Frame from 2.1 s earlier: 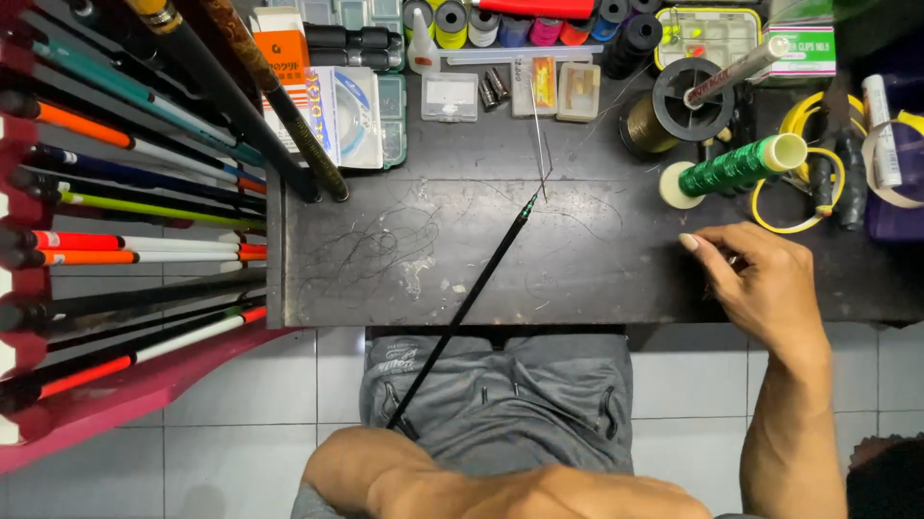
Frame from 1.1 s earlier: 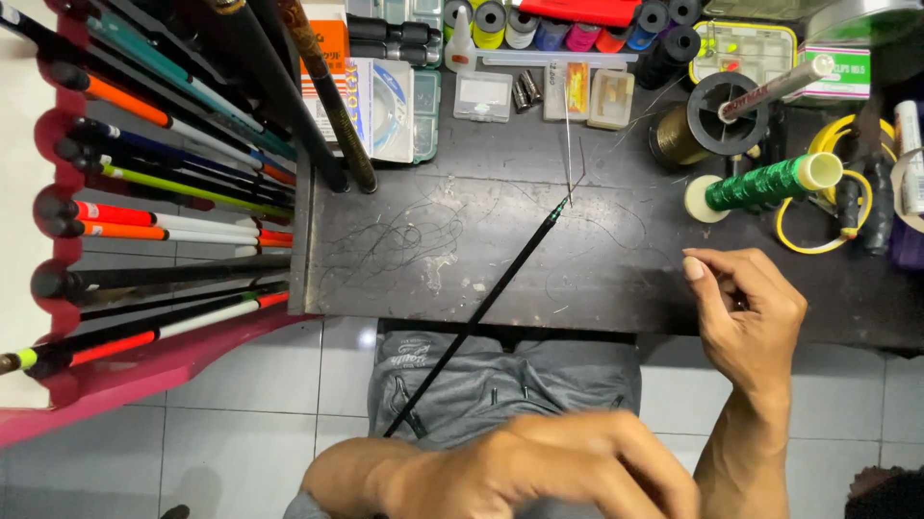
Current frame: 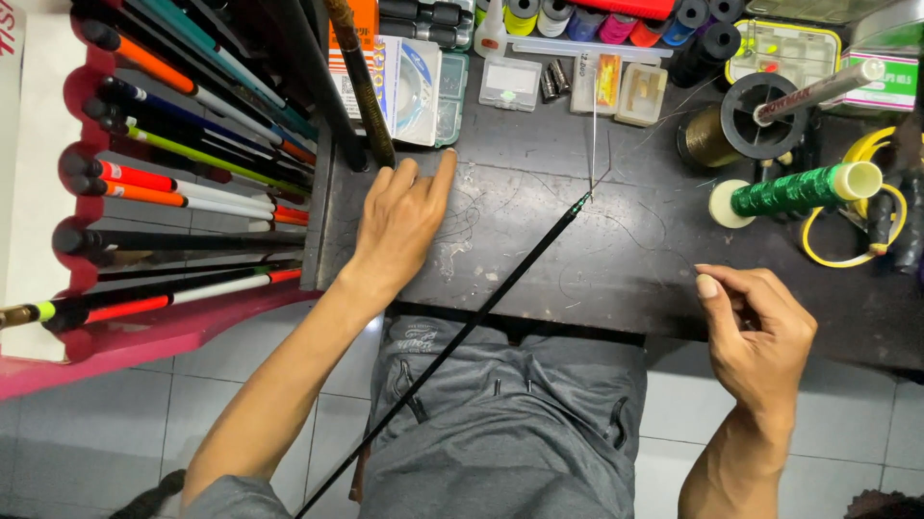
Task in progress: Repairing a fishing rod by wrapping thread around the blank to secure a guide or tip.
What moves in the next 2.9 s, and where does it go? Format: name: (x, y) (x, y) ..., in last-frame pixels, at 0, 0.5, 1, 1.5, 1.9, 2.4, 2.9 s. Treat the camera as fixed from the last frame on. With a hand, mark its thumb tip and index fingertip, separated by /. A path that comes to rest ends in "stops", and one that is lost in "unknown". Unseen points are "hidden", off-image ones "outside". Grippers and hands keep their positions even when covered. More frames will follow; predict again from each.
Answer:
thin black thread: (453, 216) (464, 189) (506, 237) (560, 245) (513, 199) (600, 217) (597, 220)
left hand: (400, 191)/(447, 152) (447, 187)/(454, 132) (495, 242)/(508, 169) (537, 251)/(544, 274) (443, 118)/(470, 170) (566, 234)/(582, 195) (573, 231)/(581, 202)
right hand: (709, 277)/(700, 271) (657, 261)/(650, 256) (534, 237)/(520, 257) (582, 204)/(567, 231) (596, 209)/(577, 235) (612, 210)/(576, 233) (741, 200)/(575, 146)

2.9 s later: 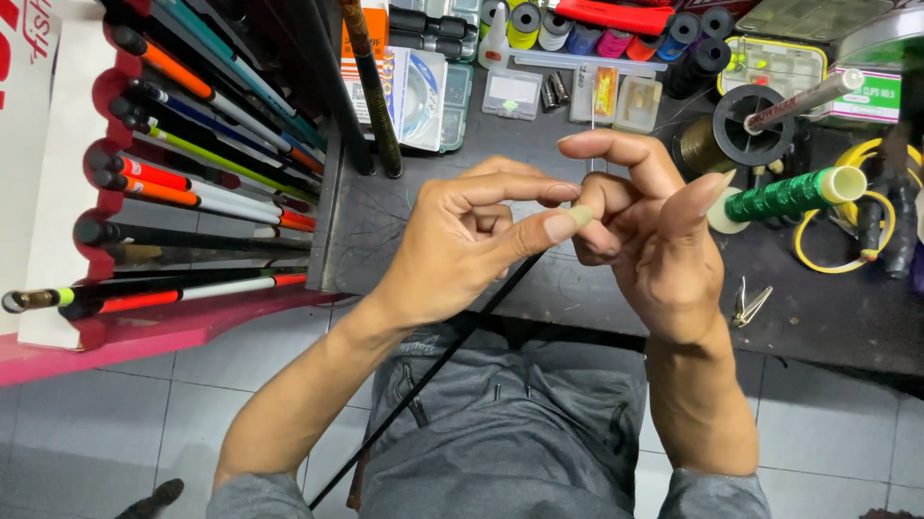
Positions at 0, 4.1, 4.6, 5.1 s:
thin black thread: (586, 208) (376, 282) (500, 410) (368, 359)
right hand: (716, 187)/(568, 147) (867, 476)/(892, 491) (779, 440)/(785, 449) (483, 352)/(490, 332)

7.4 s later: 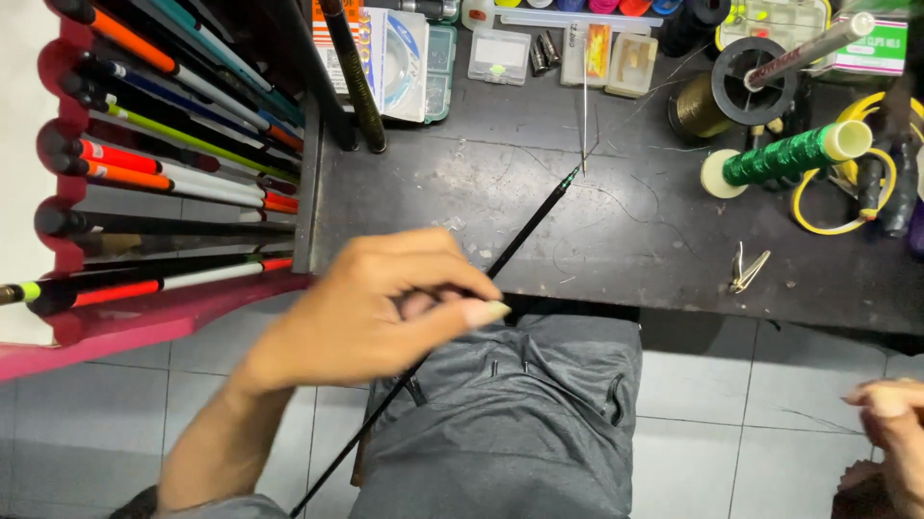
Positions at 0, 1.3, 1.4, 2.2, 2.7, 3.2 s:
thin black thread: (679, 368) (578, 267) (586, 271) (595, 283) (569, 359) (515, 286)
left hand: (492, 315)/(499, 306) (308, 193)/(332, 216) (321, 193)/(342, 220) (254, 154)/(284, 174) (525, 360)/(525, 362) (440, 276)/(454, 276)
right hand: (855, 393)/(834, 395) (880, 302)/(851, 316) (892, 311)/(857, 325) unknown

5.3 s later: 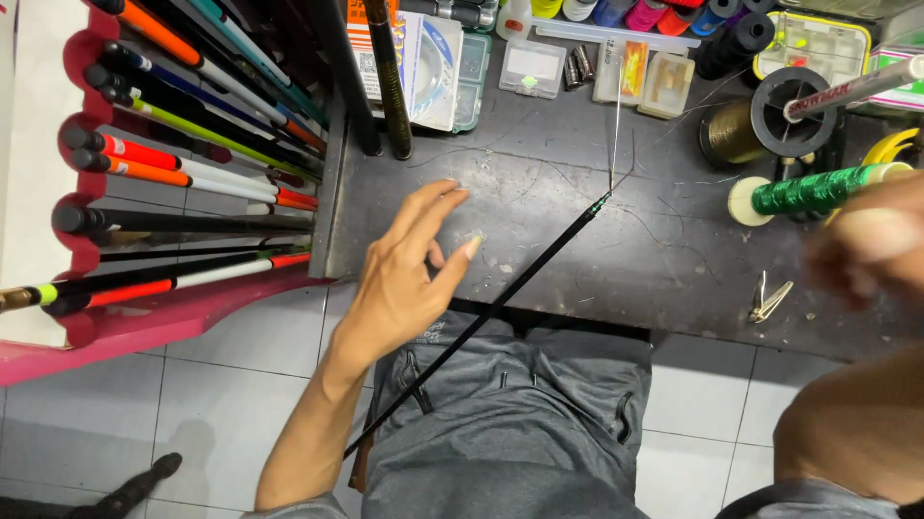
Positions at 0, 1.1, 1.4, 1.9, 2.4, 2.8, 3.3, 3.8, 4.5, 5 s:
thin black thread: (498, 170) (404, 193) (354, 279) (338, 285) (378, 250) (404, 235) (441, 203) (507, 199) (493, 162) (460, 179)
left hand: (470, 249)/(464, 197) (333, 305)/(315, 280) (349, 291)/(339, 275) (331, 280)/(332, 276) (359, 246)/(354, 258) (373, 194)/(359, 204) (330, 141)/(319, 139) (347, 163)/(336, 131) (420, 246)/(420, 226) (412, 243)/(387, 202)
right hand: (815, 219)/(821, 306) (440, 253)/(436, 208) (439, 268)/(434, 225) (432, 279)/(425, 236) (398, 245)/(357, 230) (445, 269)/(434, 291) (583, 257)/(575, 284) (714, 246)/(701, 263) (583, 92)/(599, 99) (550, 126)/(559, 110)

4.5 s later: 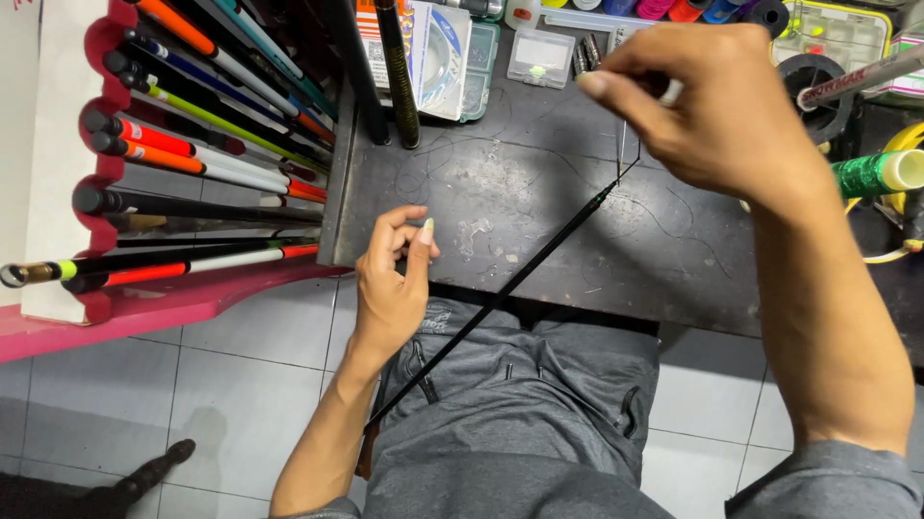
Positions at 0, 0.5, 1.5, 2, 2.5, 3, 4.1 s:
thin black thread: (498, 151) (466, 169) (466, 169) (466, 169) (482, 392) (512, 383) (585, 379)
left hand: (424, 235)/(425, 215) (416, 232)/(393, 191) (434, 306)/(428, 283) (479, 357)/(484, 343) (478, 399)/(485, 375) (481, 400)/(487, 381) (511, 383)/(522, 373)
right hand: (587, 79)/(604, 86) (554, 114)/(565, 99) (504, 387)/(508, 387) (481, 404)/(487, 399) (477, 397)/(493, 411) (538, 375)/(540, 384) (658, 384)/(649, 393)

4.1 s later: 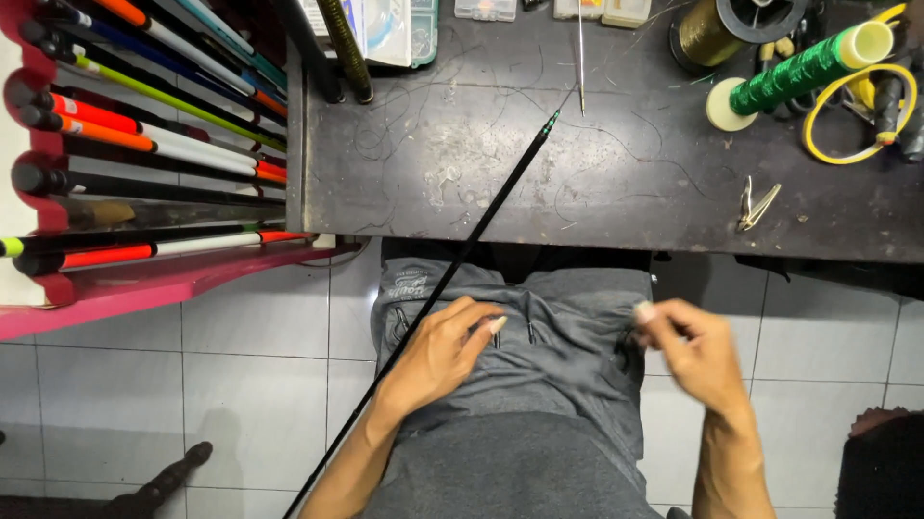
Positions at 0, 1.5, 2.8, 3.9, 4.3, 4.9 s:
thin black thread: (570, 314) (581, 301) (559, 228) (521, 207) (544, 208) (571, 183)
left hand: (495, 325)/(506, 315) (557, 325)/(565, 310) (378, 148)/(395, 163) (298, 104)/(323, 109) (284, 91)/(311, 105) (538, 145)/(558, 165)
right hand: (646, 312)/(638, 323) (606, 279)/(610, 280) (752, 279)/(739, 290) (750, 289)/(735, 300) (822, 285)/(801, 291) (709, 221)/(658, 177)

